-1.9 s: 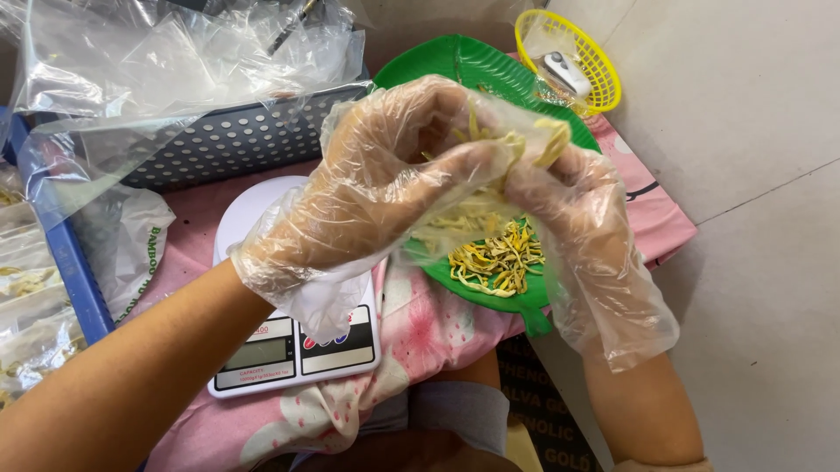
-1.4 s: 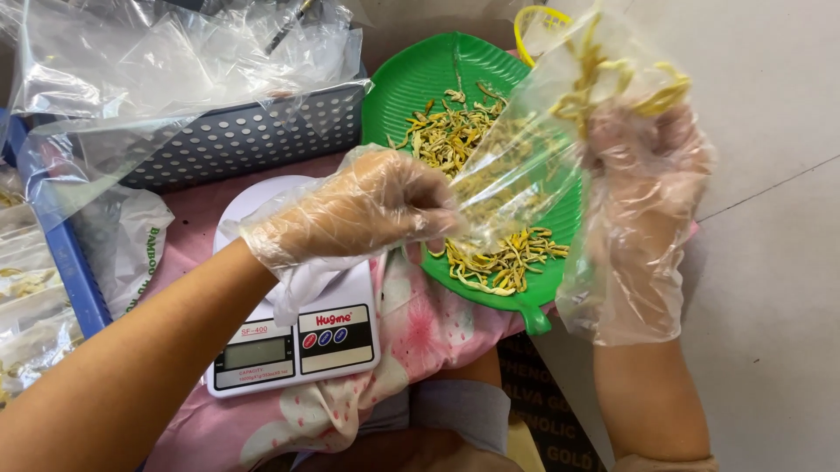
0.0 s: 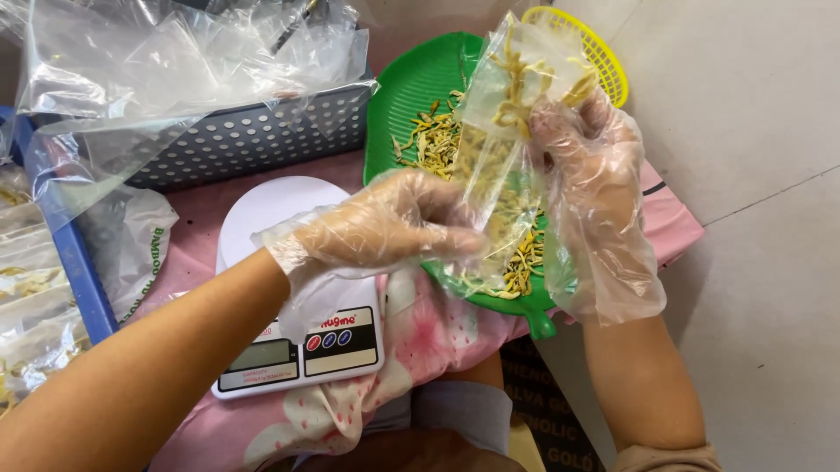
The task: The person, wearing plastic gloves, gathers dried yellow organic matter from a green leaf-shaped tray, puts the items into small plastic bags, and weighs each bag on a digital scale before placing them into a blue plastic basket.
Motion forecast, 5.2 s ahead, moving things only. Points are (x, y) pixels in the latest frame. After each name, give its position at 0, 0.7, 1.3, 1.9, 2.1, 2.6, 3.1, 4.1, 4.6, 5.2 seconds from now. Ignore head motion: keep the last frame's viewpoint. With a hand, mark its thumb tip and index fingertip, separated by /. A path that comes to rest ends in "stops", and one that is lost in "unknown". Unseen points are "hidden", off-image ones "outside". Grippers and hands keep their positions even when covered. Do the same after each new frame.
small clear plastic bag of dried yellow strips: (512, 151) (555, 106) (481, 233) (491, 146) (484, 159) (477, 166) (503, 148) (440, 175) (75, 308) outside
left hand: (482, 247)/(466, 252) (456, 140)/(420, 93) (474, 199)/(512, 185) (454, 172)/(437, 193) (437, 190)/(436, 208) (467, 227)/(505, 195) (432, 140)/(430, 57) (438, 182)/(435, 168) (119, 274)/(90, 244) outside
right hand: (536, 109)/(539, 74) (572, 109)/(591, 84) (506, 207)/(507, 226) (549, 170)/(519, 134) (506, 190)/(547, 192) (496, 185)/(519, 168) (518, 176)/(513, 162) (463, 187)/(456, 131) (163, 294)/(184, 216) outside

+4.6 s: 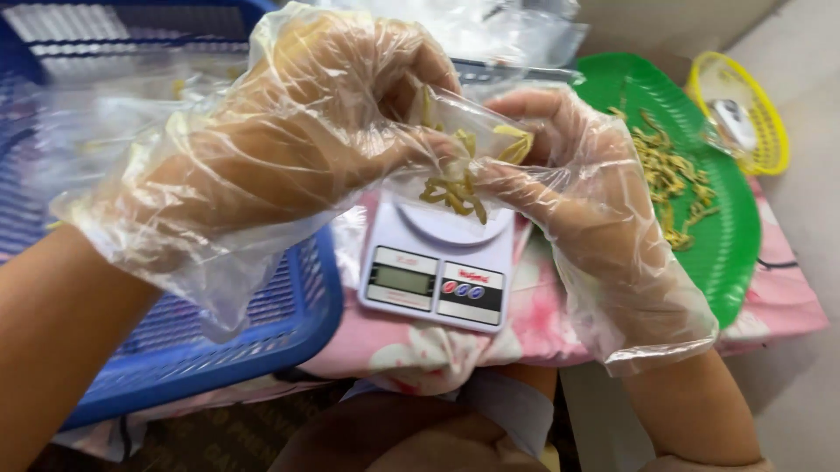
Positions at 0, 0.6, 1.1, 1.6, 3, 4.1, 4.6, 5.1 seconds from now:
small clear plastic bag of dried yellow strips: (462, 160) (116, 257) (96, 271) (73, 258) hidden (232, 189) hidden hidden
small clear plastic bag: hidden hidden hidden hidden hidden (448, 5) (664, 160) (659, 226)
left hand: (468, 150)/(447, 120) (110, 243)/(106, 230) (83, 330)/(85, 328) (115, 319)/(100, 328) (337, 178)/(311, 158) outside (587, 134)/(559, 145) (694, 160)/(666, 174)
right hand: (478, 179)/(486, 127) (148, 256)/(177, 251) (129, 263)/(136, 259) (117, 232)/(114, 216) (298, 131)/(303, 118) (479, 11)/(486, 23) (773, 133)/(753, 170) (739, 215)/(734, 217)

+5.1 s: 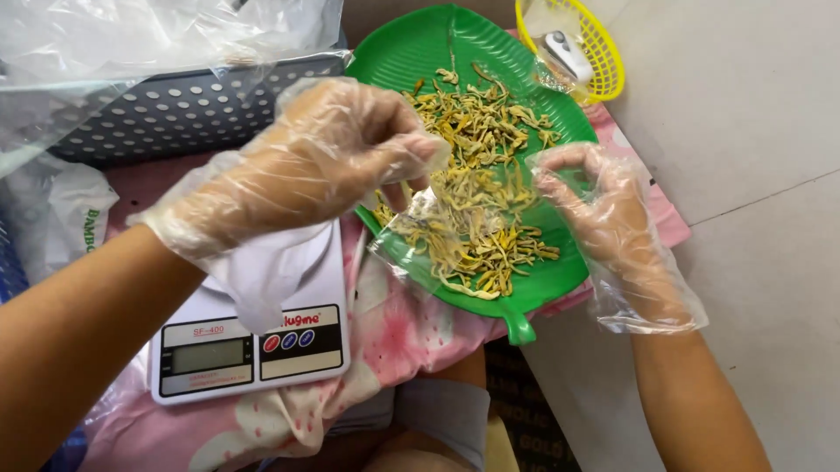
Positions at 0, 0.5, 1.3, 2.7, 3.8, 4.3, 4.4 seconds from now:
small clear plastic bag: (453, 216) (437, 226) (440, 226) (458, 204) (458, 211) (465, 214) (459, 222)
left hand: (435, 145)/(412, 169) (407, 244)/(389, 206) (393, 221)/(347, 197) (453, 184)/(422, 210) (444, 188)/(432, 208) (447, 197)/(440, 211) (457, 202)/(446, 218)
right hand: (538, 173)/(541, 174) (482, 189)/(481, 175) (512, 178)/(511, 178) (469, 197)/(475, 215) (476, 197)/(486, 244) (491, 187)/(471, 200) (476, 195)/(459, 206)

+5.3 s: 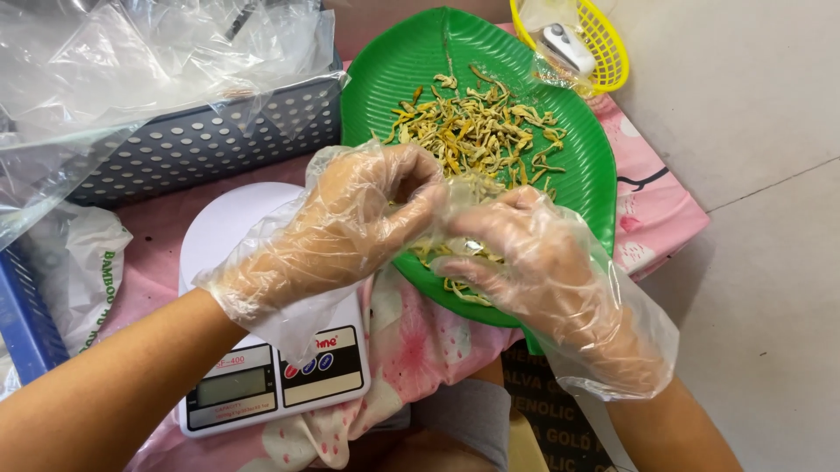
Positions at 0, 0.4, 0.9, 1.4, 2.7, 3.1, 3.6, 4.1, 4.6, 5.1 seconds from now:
small clear plastic bag: (457, 220) (446, 225) (443, 232) (435, 243) (458, 242) (452, 243) (450, 244) (463, 245) (440, 248) (448, 240)
pinch of dried yellow strips: hidden hidden hidden hidden hidden (525, 207) (519, 196) (503, 206) (456, 218) (462, 206)
left hand: (434, 196)/(426, 214) (432, 202)/(428, 213) (448, 209)/(431, 226) (425, 213)/(412, 224) (440, 212)/(427, 230) (436, 214)/(418, 222) (435, 214)/(419, 226) (444, 215)/(432, 234) (438, 203)/(434, 230) (444, 196)/(451, 215)
right hand: (451, 257)/(457, 203) (437, 257)/(440, 242) (442, 252)/(445, 227) (415, 294)/(428, 265) (492, 239)/(495, 236) (519, 192)/(519, 168) (526, 169)/(526, 171) (517, 186)/(518, 176) (466, 225)/(458, 212) (469, 204)/(471, 199)

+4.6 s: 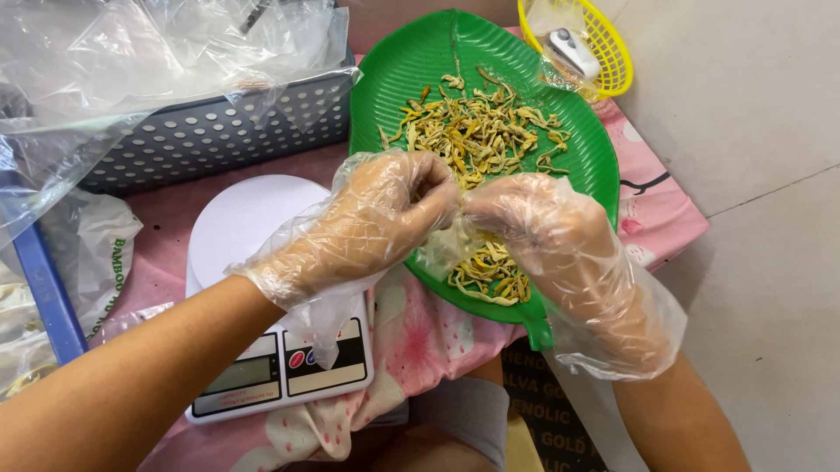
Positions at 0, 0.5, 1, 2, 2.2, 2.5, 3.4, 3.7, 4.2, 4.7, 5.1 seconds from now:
small clear plastic bag: (449, 239) (456, 231) (454, 230) (471, 236) (470, 231) (472, 235) (443, 215) (461, 207) (462, 201) (492, 164) (479, 151)
pinch of dried yellow strips: (465, 210) (471, 197) (470, 200) (475, 225) (477, 231) (476, 232) (442, 204) (451, 186) (466, 202) (483, 220) (473, 201)
left hand: (448, 195)/(443, 221) (453, 189)/(459, 208) (456, 173)/(459, 199) (456, 192)/(448, 214) (452, 187)/(446, 211) (463, 186)/(456, 210) (449, 146)/(439, 170) (475, 204)/(449, 162) (465, 167)/(465, 191) (487, 192)/(500, 207) (481, 146)/(437, 197)
right hand: (474, 217)/(467, 204) (479, 195)/(480, 192) (475, 225)/(478, 188) (488, 218)/(518, 215) (494, 248)/(482, 216) (508, 216)/(499, 181) (484, 182)/(469, 189) (507, 144)/(522, 180) (502, 157)/(502, 165) (528, 83)/(544, 82) (517, 158)/(486, 161)

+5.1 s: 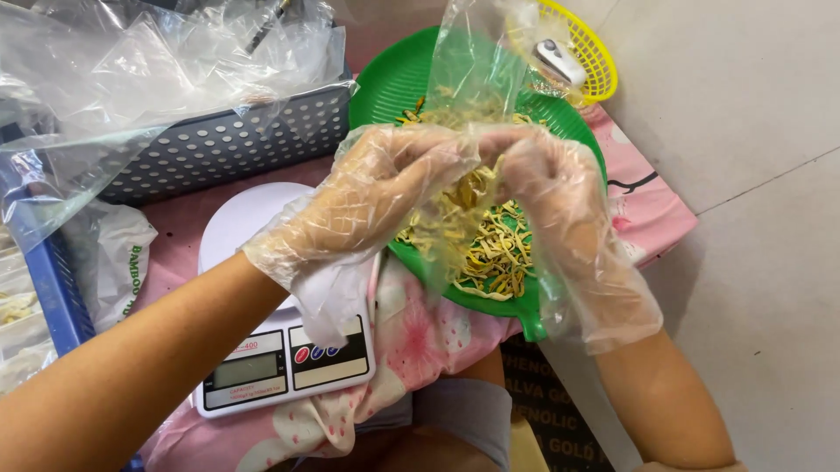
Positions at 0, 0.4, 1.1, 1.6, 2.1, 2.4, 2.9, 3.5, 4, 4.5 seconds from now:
small clear plastic bag: (466, 151) (513, 144) (495, 225) (505, 229) (492, 202) (501, 238) (477, 243) (489, 192) (490, 167) (472, 238)
pinch of dried yellow strips: (462, 197) (503, 211) (488, 279) (496, 273) (483, 269) (480, 281) (476, 293) (519, 206) (537, 168) (472, 255)
left hand: (465, 145)/(429, 193) (500, 158)/(489, 181) (487, 137)/(468, 175) (477, 137)/(447, 176) (419, 92)/(428, 14) (496, 207)/(553, 134) (444, 156)/(433, 159) (425, 222)/(419, 216) (424, 235)/(419, 182) (417, 200)/(487, 179)
right hand: (501, 156)/(475, 161) (562, 135)/(549, 161) (524, 243)/(473, 243) (545, 259)/(486, 239) (494, 241)/(477, 219) (501, 264)/(474, 212) (511, 306)/(481, 270) (568, 190)/(520, 165) (575, 154)/(545, 137) (508, 224)/(456, 209)

